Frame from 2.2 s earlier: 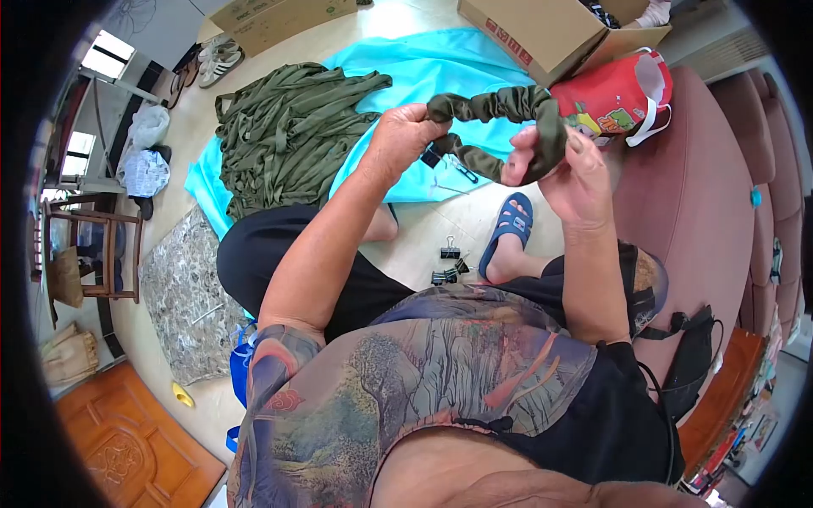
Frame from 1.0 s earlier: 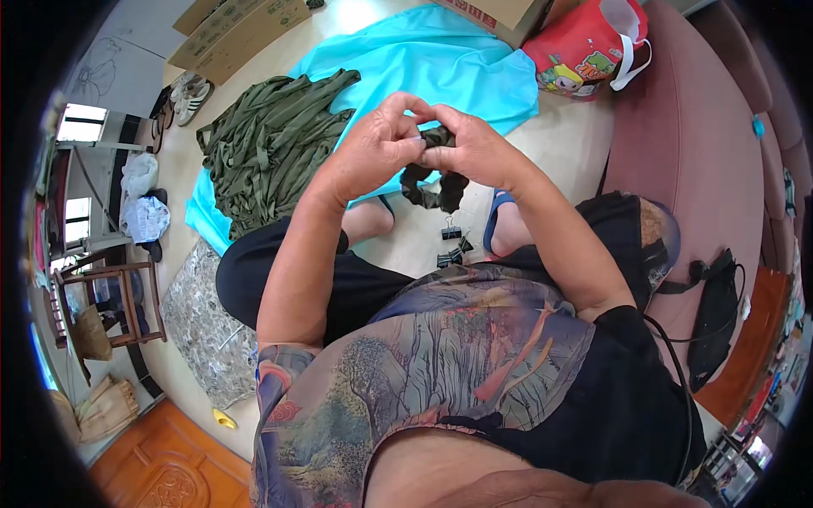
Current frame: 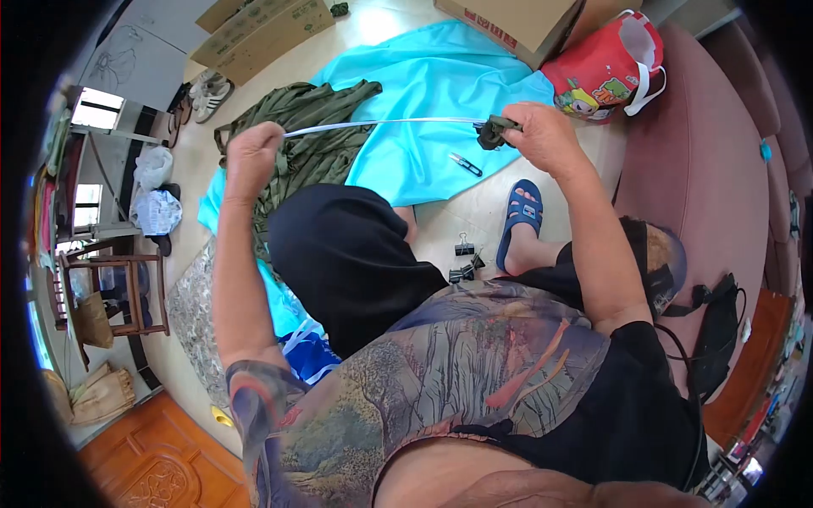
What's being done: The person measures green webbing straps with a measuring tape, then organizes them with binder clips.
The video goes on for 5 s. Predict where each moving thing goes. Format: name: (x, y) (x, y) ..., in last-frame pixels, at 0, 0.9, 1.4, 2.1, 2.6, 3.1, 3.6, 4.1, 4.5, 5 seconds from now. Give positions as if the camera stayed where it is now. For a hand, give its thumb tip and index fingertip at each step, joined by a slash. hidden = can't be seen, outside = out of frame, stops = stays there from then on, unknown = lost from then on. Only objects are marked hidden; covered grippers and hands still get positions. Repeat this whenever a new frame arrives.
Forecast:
gathered green fabric scrunchie: (497, 131) (459, 149) (482, 144) (473, 156) (470, 153) (446, 158) (485, 138) (518, 123) (510, 114) (520, 125)
black binder clip: (486, 137) (431, 130) (453, 127) (451, 137) (444, 132) hidden hidden hidden hidden (491, 110)
thin metal threading rod: (341, 155) (313, 162) (317, 160) (318, 165) (316, 162) (312, 152) (313, 157) (308, 174) (326, 178) (357, 140)
white elastic band: (379, 122) (418, 136) (431, 133) (431, 143) (434, 134) (365, 135) (428, 134) (438, 125) (426, 136) hidden
left hand: (277, 135)/(278, 135) (415, 126)/(421, 132) (415, 137)/(412, 143) (416, 149)/(414, 154) (428, 134)/(427, 141) (432, 135)/(429, 141) (409, 133)/(407, 138) (396, 148)/(396, 152) (380, 166)/(383, 163) (402, 143)/(402, 139)
right hand: (510, 134)/(514, 128) (448, 131)/(437, 122) (472, 127)/(464, 117) (461, 139)/(451, 128) (456, 132)/(446, 123) (440, 143)/(435, 124) (450, 137)/(454, 135) (492, 100)/(491, 96) (478, 103)/(471, 90) (392, 128)/(386, 140)

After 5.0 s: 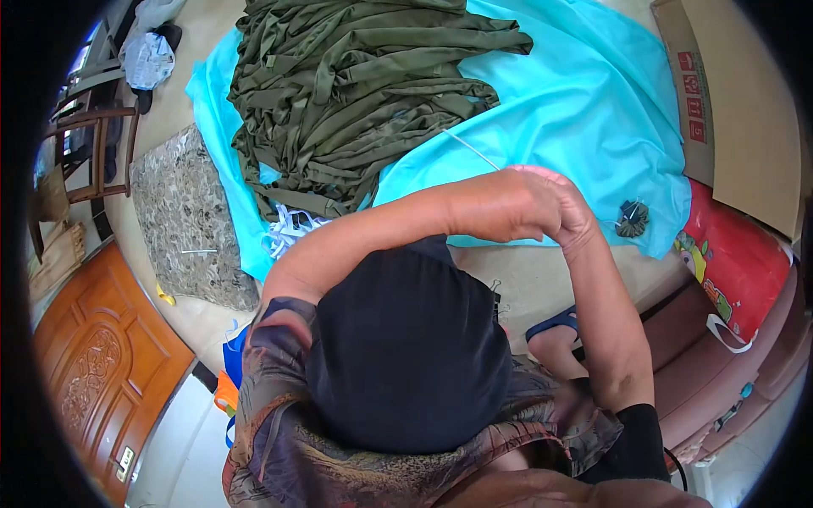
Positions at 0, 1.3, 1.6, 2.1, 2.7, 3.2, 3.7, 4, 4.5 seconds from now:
thin metal threading rod: (473, 150) (520, 195) (532, 187) (557, 187) (550, 186) (563, 179) (597, 173) (569, 173) (535, 193)
white elastic band: hidden (584, 215) (587, 213) (565, 224) (560, 219) (567, 232) (583, 232) (576, 232) (597, 223)
long green fabric loop: hidden hidden (356, 54) (485, 208) (468, 209) (495, 173) (663, 72) (496, 149) (478, 152)
left hand: (541, 236)/(546, 233) (387, 94)/(371, 88) (354, 62)/(343, 55) (476, 228)/(482, 216) (411, 145)/(406, 152) (488, 142)/(489, 141) outside (478, 141)/(489, 140) (467, 138)/(478, 145)
right hand: (532, 170)/(510, 172) (540, 241)/(536, 231) (550, 231)/(545, 221) (574, 232)/(568, 220) (569, 238)/(564, 230) (580, 234)/(575, 226) (604, 229)/(600, 222) (589, 234)/(582, 225) (569, 250)/(562, 242)

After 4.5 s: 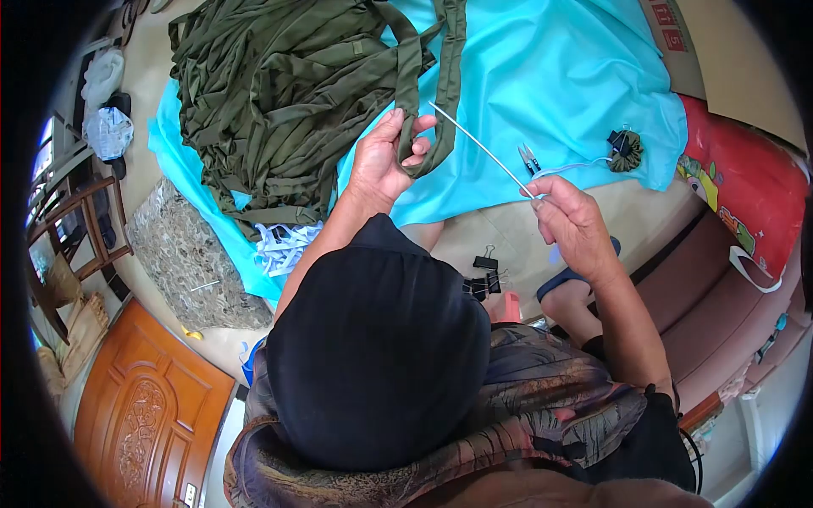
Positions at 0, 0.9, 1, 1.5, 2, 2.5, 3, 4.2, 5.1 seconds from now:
thin metal threading rod: (480, 149) (461, 168) (461, 169) (462, 168) (446, 187) (444, 195) (479, 162) (510, 158) (707, 412)
white elastic band: (565, 166) (558, 168) (559, 167) (561, 164) (558, 163) (558, 164) (568, 163) (576, 161) (696, 414)
long green fabric loop: (412, 121) (408, 121) (409, 121) (416, 116) (408, 122) (411, 119) (415, 123) (478, 118) hidden
left hand: (395, 110)/(410, 114) (391, 106)/(411, 109) (391, 106)/(413, 108) (399, 107)/(427, 113) (409, 118)/(391, 124) (412, 116)/(408, 121) (399, 106)/(418, 102) (451, 90)/(457, 106) (760, 417)/(750, 382)
right hand: (538, 205)/(527, 197) (522, 221)/(514, 207) (519, 219)/(512, 207) (510, 220)/(510, 207) (504, 226)/(501, 215) (503, 233)/(497, 218) (534, 215)/(531, 200) (507, 163)/(511, 148) (687, 421)/(704, 409)

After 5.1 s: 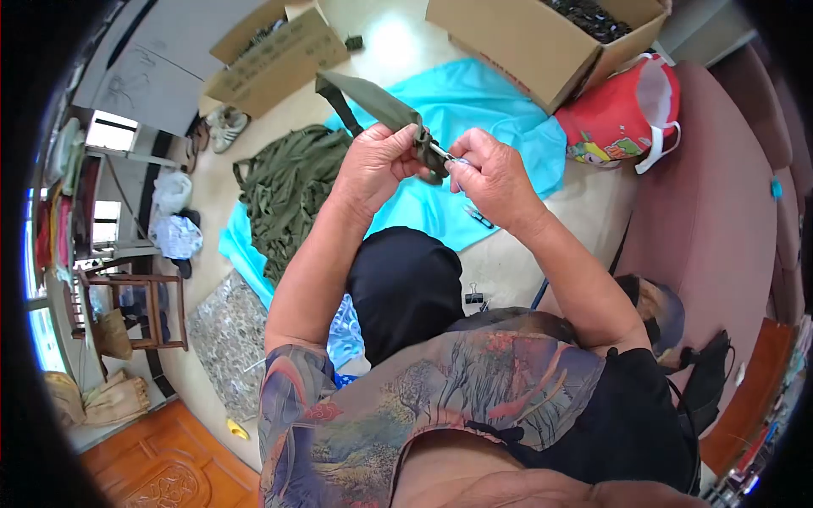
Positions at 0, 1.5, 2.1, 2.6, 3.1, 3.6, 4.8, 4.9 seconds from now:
white elastic band: (462, 164) hidden (451, 242) (446, 232) (454, 250) hidden hidden hidden
long green fabric loop: (394, 117) (422, 196) (428, 210) (419, 206) (429, 214) (433, 218) (440, 208) (448, 212)
left hand: (411, 124)/(419, 130) (422, 186)/(431, 190) (404, 195)/(411, 192) (376, 183)/(383, 184) (404, 193)/(419, 197) (409, 197)/(423, 196) (451, 207)/(454, 213) (459, 210)/(464, 220)
right hand: (453, 166)/(458, 158) (461, 230)/(463, 222) (460, 235)/(457, 228) (473, 219)/(476, 220) (455, 240)/(456, 234) (462, 234)/(468, 235) (471, 227)/(467, 221) (476, 230)/(470, 221)

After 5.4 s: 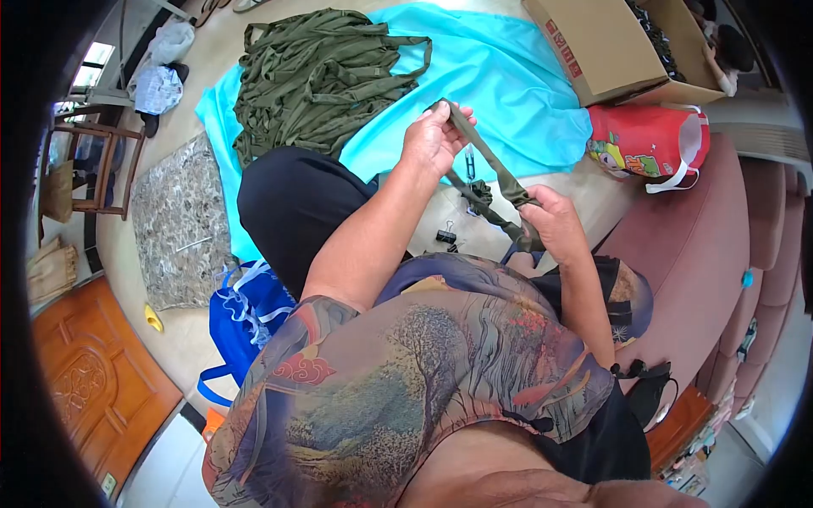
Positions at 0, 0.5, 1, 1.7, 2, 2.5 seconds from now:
left hand: (444, 102)/(455, 108) (514, 168)/(513, 171) (466, 111)/(474, 127) (506, 149)/(516, 166) (478, 122)/(491, 141) (492, 126)/(501, 138)
right hand: (524, 209)/(515, 201) (526, 200)/(525, 169) (524, 199)/(517, 184) (504, 188)/(511, 164) (509, 185)/(512, 176) (495, 192)/(501, 182)

